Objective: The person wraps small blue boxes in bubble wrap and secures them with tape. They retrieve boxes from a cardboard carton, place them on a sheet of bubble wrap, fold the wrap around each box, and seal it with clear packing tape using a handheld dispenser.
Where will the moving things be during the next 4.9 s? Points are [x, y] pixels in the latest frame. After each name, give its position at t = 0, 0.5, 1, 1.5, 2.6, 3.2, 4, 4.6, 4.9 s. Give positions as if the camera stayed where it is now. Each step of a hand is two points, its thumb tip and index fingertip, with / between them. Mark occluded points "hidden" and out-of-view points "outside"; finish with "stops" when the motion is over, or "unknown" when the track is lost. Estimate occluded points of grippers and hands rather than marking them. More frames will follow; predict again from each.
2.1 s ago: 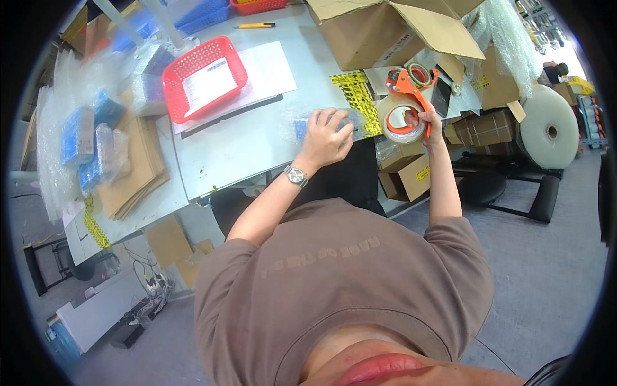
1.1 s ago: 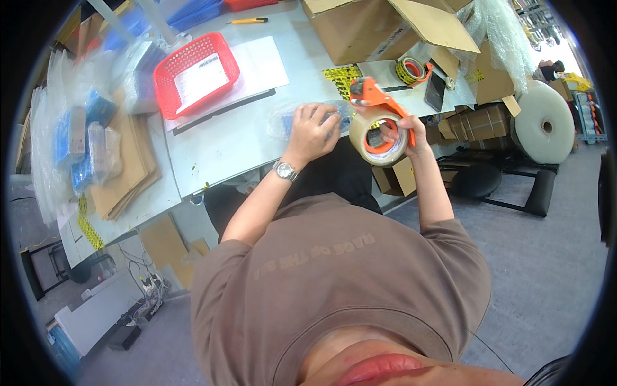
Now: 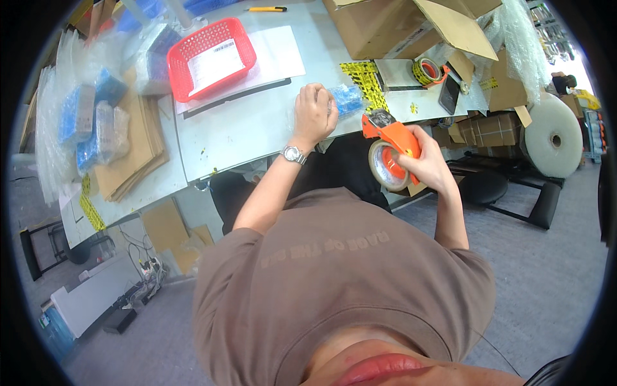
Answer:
orange tape dispenser with clear tape: [390, 149] [367, 137] [380, 128] [395, 82] [395, 88] stops
bubble-wrapped blue box: [334, 102] [338, 107] [315, 97] [302, 93] [303, 93] [297, 84] [290, 79] [294, 82] [294, 84]
left hand: [333, 104]/[329, 99] [341, 106]/[334, 86] [324, 101]/[300, 75] [294, 93]/[287, 75] [300, 107]/[280, 74] [292, 94]/[290, 84] [301, 97]/[308, 84] [267, 79]/[264, 78] [280, 87]/[270, 75]
right hand: [395, 155]/[400, 132] [372, 147]/[380, 132] [392, 140]/[395, 124] [364, 99]/[387, 76] [319, 97]/[321, 65] [291, 69]/[292, 60] [313, 69]/[320, 56] [322, 73]/[317, 74] [312, 77]/[320, 67]

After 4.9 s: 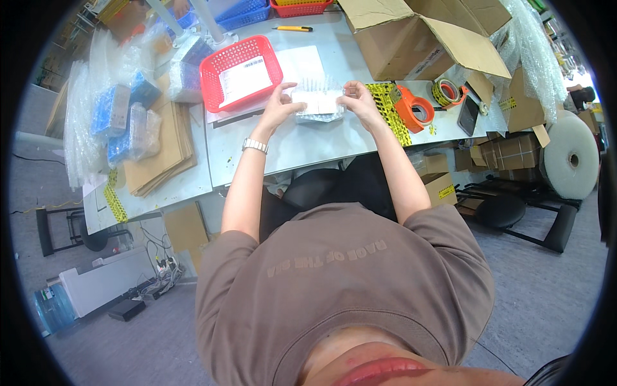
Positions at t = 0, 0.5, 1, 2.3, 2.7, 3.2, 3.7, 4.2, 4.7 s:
left hand: [305, 105]/[296, 92] [313, 95]/[303, 83] [314, 92]/[304, 81] [313, 103]/[288, 84] [295, 107]/[298, 99] [304, 101]/[302, 102] [304, 102]/[304, 85] [303, 100]/[311, 90] [325, 119]/[326, 102]
right hand: [335, 97]/[342, 87] [296, 145]/[303, 137] [270, 130]/[259, 127] [333, 94]/[355, 83] [341, 107]/[340, 99] [333, 98]/[338, 101] [336, 101]/[332, 82] [334, 105]/[330, 94] [363, 90]/[369, 70]

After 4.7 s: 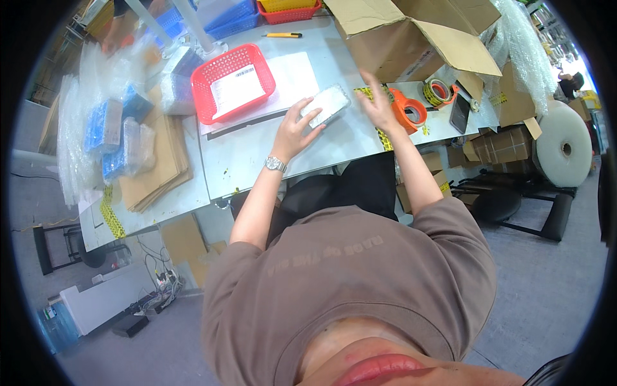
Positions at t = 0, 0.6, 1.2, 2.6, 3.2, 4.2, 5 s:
orange tape dispenser with clear tape: [408, 111] [412, 106] [424, 121] [411, 122] [394, 133] [355, 161] [349, 159]
bubble-wrapped blue box: [324, 106] [337, 116] [339, 117] [312, 119] stops
left hand: [320, 126]/[321, 109] [337, 138]/[340, 123] [337, 140]/[342, 124] [375, 154]/[366, 142] [347, 117]/[340, 112] [314, 107]/[320, 91] [320, 146]/[323, 81]
right hand: [357, 95]/[362, 74] [409, 123]/[419, 100] [447, 126]/[416, 100] [428, 148]/[403, 105] [419, 156]/[389, 108] [387, 167]/[360, 156] [378, 161]/[337, 142]

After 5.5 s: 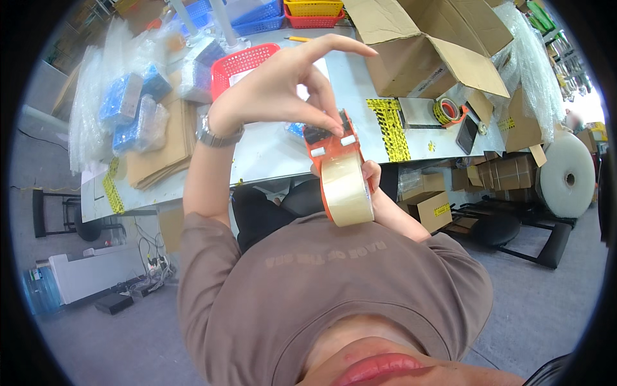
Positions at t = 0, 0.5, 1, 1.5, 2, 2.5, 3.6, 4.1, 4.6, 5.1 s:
orange tape dispenser with clear tape: [340, 172] [337, 171] [337, 169] [357, 173] [376, 182] [409, 134] hidden [412, 133] stops
bubble-wrapped blue box: [299, 127] [299, 127] [299, 127] [299, 127] [299, 127] [299, 127] [299, 127] [327, 130] [332, 129] [333, 128]
left hand: [339, 133]/[367, 56] [310, 122]/[317, 54] [305, 122]/[305, 64] [327, 123]/[338, 58] [255, 41]/[257, 12] [297, 124]/[297, 118] [358, 250]/[385, 183] [332, 150]/[299, 131] [304, 123]/[304, 143] [320, 126]/[311, 116]
right hand: [360, 175]/[323, 161] [362, 181]/[333, 169] [356, 179]/[333, 166] [356, 181]/[342, 168] [371, 185]/[361, 182] [401, 143]/[400, 122] [337, 137]/[344, 115] [350, 136]/[350, 119] [360, 117]/[355, 125] [351, 130]/[355, 118]

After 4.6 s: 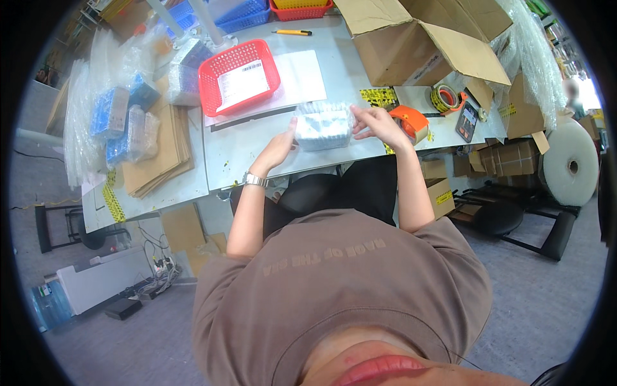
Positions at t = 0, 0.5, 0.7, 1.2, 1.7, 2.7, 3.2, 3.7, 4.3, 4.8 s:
orange tape dispenser with clear tape: [410, 124] [410, 124] [410, 124] [410, 124] [410, 124] [410, 124] [410, 124] [404, 124] [396, 154] [395, 163]
bubble-wrapped blue box: [323, 126] [324, 126] [326, 125] [329, 131] [329, 127] [334, 136] [340, 136] [352, 139] [357, 152] [359, 147]
left hand: [294, 120]/[297, 140] [312, 122]/[302, 112] [319, 120]/[317, 112] [315, 141]/[315, 126] [317, 124]/[314, 119] [324, 138]/[324, 119] [325, 140]/[327, 134] [349, 151]/[347, 140] [365, 165]/[365, 155] [361, 162]/[361, 155]
right hand: [353, 110]/[349, 118] [344, 124]/[349, 111] [342, 121]/[338, 102] [349, 127]/[341, 117] [338, 121]/[340, 107] [349, 134]/[344, 120] [355, 143]/[352, 132] [411, 120]/[404, 103] [416, 160]/[402, 130] [413, 170]/[400, 142]

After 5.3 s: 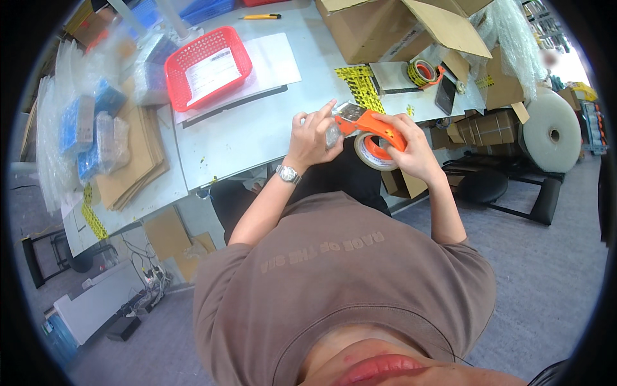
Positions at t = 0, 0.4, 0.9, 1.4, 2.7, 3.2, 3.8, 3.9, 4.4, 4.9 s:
orange tape dispenser with clear tape: [373, 137] [368, 146] [346, 151] [353, 152] [385, 87] stops
bubble-wrapped blue box: [333, 125] [323, 115] [326, 118] [326, 119] [311, 124] [297, 132] [101, 53] [113, 39] [141, 58] [132, 54]
left hand: [337, 134]/[333, 126] [309, 115]/[306, 97] [362, 114]/[323, 101] [370, 122]/[332, 103] [298, 106]/[285, 96] [281, 133]/[272, 113] [115, 63]/[82, 74] [123, 54]/[94, 57] [159, 71]/[136, 58] [152, 67]/[132, 54]
right hand: [389, 145]/[378, 115] [377, 163]/[372, 135] [356, 173]/[343, 138] [370, 175]/[355, 149] [309, 142]/[322, 107] [318, 120]/[314, 96] [296, 137]/[291, 125] [297, 137]/[292, 125] [309, 144]/[303, 134] [307, 149]/[302, 139]

